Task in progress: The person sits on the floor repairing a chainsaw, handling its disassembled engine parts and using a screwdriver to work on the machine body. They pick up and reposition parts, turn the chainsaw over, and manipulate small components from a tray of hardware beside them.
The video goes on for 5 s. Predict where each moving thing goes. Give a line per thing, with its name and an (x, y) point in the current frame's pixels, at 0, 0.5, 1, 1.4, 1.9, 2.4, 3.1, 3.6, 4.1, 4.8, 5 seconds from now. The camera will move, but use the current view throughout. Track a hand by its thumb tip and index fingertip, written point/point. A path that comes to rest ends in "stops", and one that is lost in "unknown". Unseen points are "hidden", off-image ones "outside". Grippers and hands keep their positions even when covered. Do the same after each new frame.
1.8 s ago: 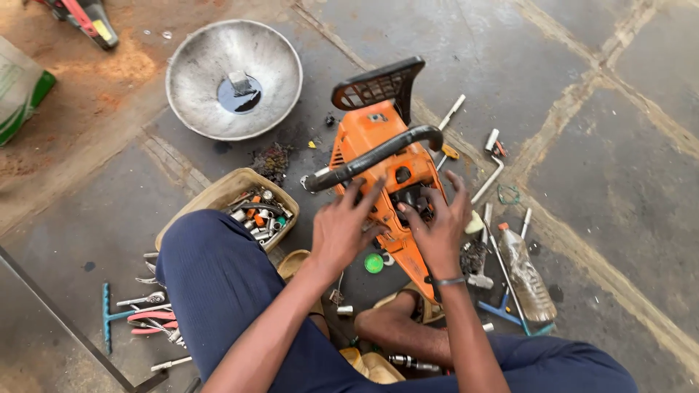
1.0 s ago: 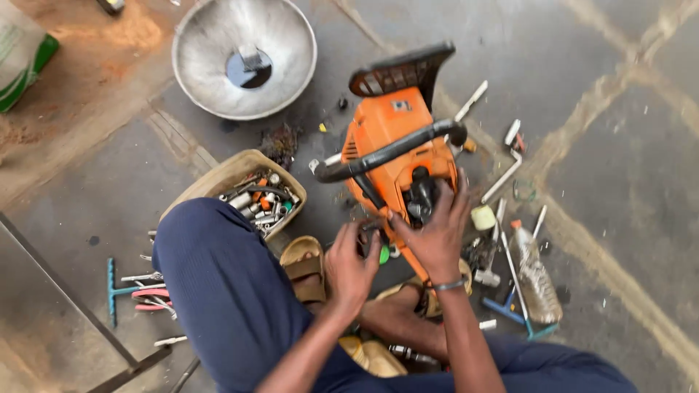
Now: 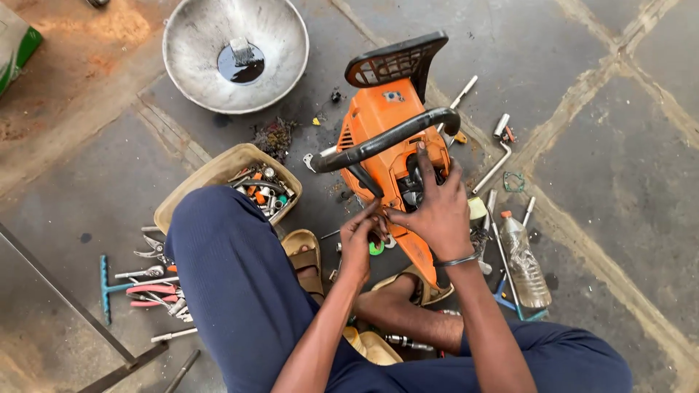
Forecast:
left hand: (371, 219)/(378, 201) (369, 200)/(342, 168) (360, 202)/(355, 165) (360, 202)/(352, 160) (377, 129)/(328, 115) (386, 129)/(340, 114) (390, 145)/(385, 106) (396, 170)/(377, 113) (393, 177)/(374, 125) (386, 214)/(381, 131) (389, 222)/(380, 136)
right hand: (390, 220)/(423, 150) (386, 214)/(428, 151) (390, 219)/(426, 157) (388, 210)/(433, 155) (390, 213)/(430, 155) (503, 188)/(521, 142) (445, 142)/(458, 119) (428, 131)/(452, 106) (451, 149)/(457, 139) (440, 127)/(470, 99) (455, 142)/(474, 124)

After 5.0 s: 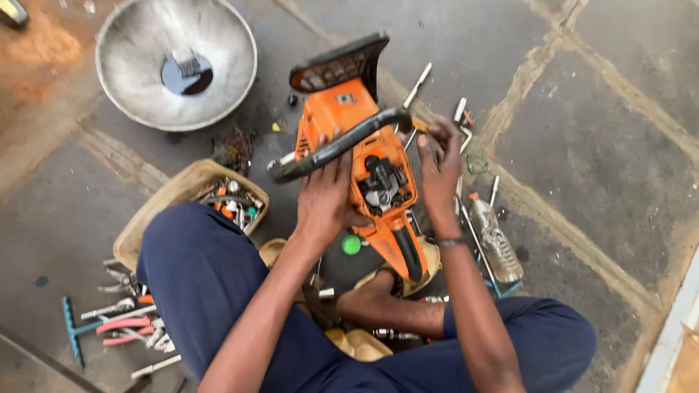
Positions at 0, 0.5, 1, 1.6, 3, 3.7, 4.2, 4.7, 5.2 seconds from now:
left hand: (364, 229)/(346, 144) (370, 235)/(346, 152) (370, 234)/(348, 152) (376, 230)/(346, 151) (372, 225)/(354, 154) (358, 218)/(351, 154) (378, 189)/(375, 168) (408, 224)/(418, 206) (401, 229)/(413, 212)
right hand: (421, 143)/(438, 122) (411, 197)/(417, 181) (409, 195)/(416, 183) (415, 186)/(420, 178) (486, 177)/(518, 150) (370, 218)/(423, 167) (378, 223)/(426, 175) (473, 262)/(478, 268) (432, 268)/(438, 269)

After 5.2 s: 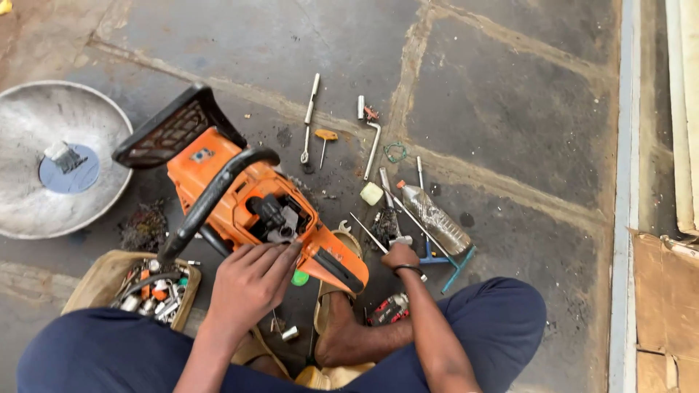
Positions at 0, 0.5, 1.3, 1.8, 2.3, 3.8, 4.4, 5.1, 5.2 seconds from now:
orange chainsaw: (240, 201) (228, 194) (241, 211) (241, 211) (243, 203) stops
long screwdriver with black and yellow handle: (379, 245) (391, 190) hidden hidden outside (173, 249) (233, 249) (188, 255) (180, 255)
short yellow screwdriver: hidden hidden (437, 292) (392, 258) hidden hidden (356, 224) (364, 218) (365, 217)
left hand: (294, 262)/(297, 242) (297, 258)/(304, 238) (344, 279)/(356, 255) (272, 239)/(274, 222) (271, 217)/(263, 205) (283, 223)/(286, 210) (289, 239)/(294, 238) (289, 239)/(298, 232) (286, 238)/(298, 233)
right hand: (385, 257)/(392, 254) (397, 212)/(401, 204) (391, 265)/(392, 258) (363, 244)/(355, 208) (387, 204)/(386, 186) (388, 209)/(400, 175) (314, 202)/(312, 193) (266, 187)/(273, 187) (262, 190)/(269, 192)

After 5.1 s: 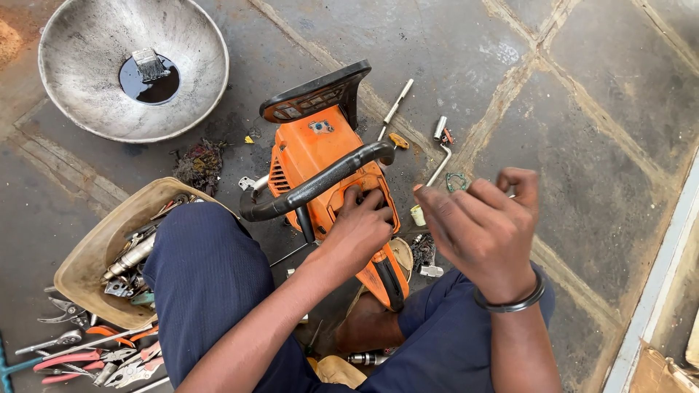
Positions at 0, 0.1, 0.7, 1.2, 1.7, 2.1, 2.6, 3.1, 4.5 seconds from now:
long screwdriver with black and yellow handle: (448, 249) (447, 249) (444, 248) (444, 247) (444, 247) (431, 237) (440, 247) (416, 240) (417, 238)
short yellow screwdriver: (484, 260) (484, 259) (483, 256) (477, 258) (467, 260) (449, 239) (485, 238) (449, 219) (441, 233)
left hand: (367, 239)/(377, 236) (365, 237)/(377, 237) (400, 247)/(424, 243) (399, 246)/(425, 238) (404, 240)/(416, 231) (410, 251)/(420, 237) (420, 253)/(414, 238) (412, 244)/(409, 231) (368, 226)/(393, 186)
right hand: (416, 193)/(425, 197) (413, 195)/(421, 200) (448, 281)/(480, 192) (405, 226)/(397, 166) (490, 251)/(447, 223) (406, 241)/(447, 218) (506, 195)/(446, 228) (394, 264)/(421, 224) (403, 242)/(451, 214)

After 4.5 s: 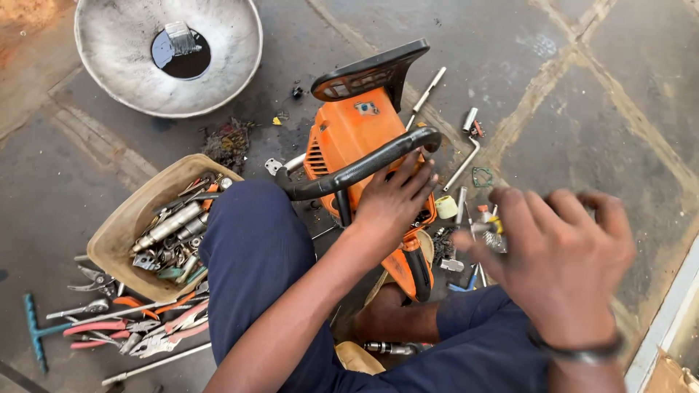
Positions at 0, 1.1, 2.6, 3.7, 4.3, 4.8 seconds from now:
long screwdriver with black and yellow handle: (470, 227) (494, 230) (477, 237) (489, 248) (467, 245) (480, 242)
short yellow screwdriver: (497, 224) (506, 204) (512, 220) (540, 246) (500, 236) (530, 235)
left hand: (403, 214)/(433, 175) (401, 248)/(439, 183) (395, 248)/(441, 179) (385, 250)/(433, 190) stops
right hand: (456, 230)/(507, 206) (520, 176)/(543, 189) (498, 207)/(509, 188) (517, 218)/(459, 204) (479, 217)/(524, 172) (563, 196)/(471, 209)

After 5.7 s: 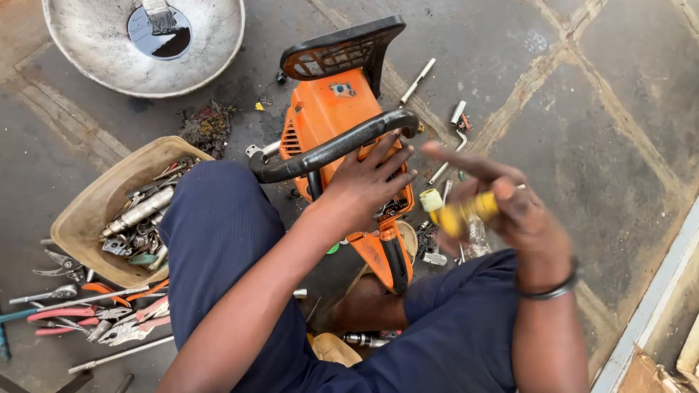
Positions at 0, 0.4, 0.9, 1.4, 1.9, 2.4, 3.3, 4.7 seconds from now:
long screwdriver with black and yellow handle: (439, 216) (437, 207) (465, 217) (458, 202) (460, 222) (440, 206) (444, 218) hidden
short yellow screwdriver: (478, 207) (459, 237) (513, 208) (473, 216) (505, 219) (467, 217) (490, 218) (448, 197)
left hand: (366, 236)/(413, 173) (368, 230)/(413, 173) (368, 224)/(414, 171) (373, 219)/(413, 173) (368, 225)/(414, 172) (367, 224)/(412, 171) (371, 226)/(413, 170) (369, 240)/(416, 171)
right hand: (496, 193)/(436, 161) (473, 199)/(505, 173) (517, 150)/(532, 119) (429, 203)/(472, 164) (490, 186)/(449, 172) (443, 207)/(462, 217) (535, 201)/(476, 169) (452, 189)/(475, 183)

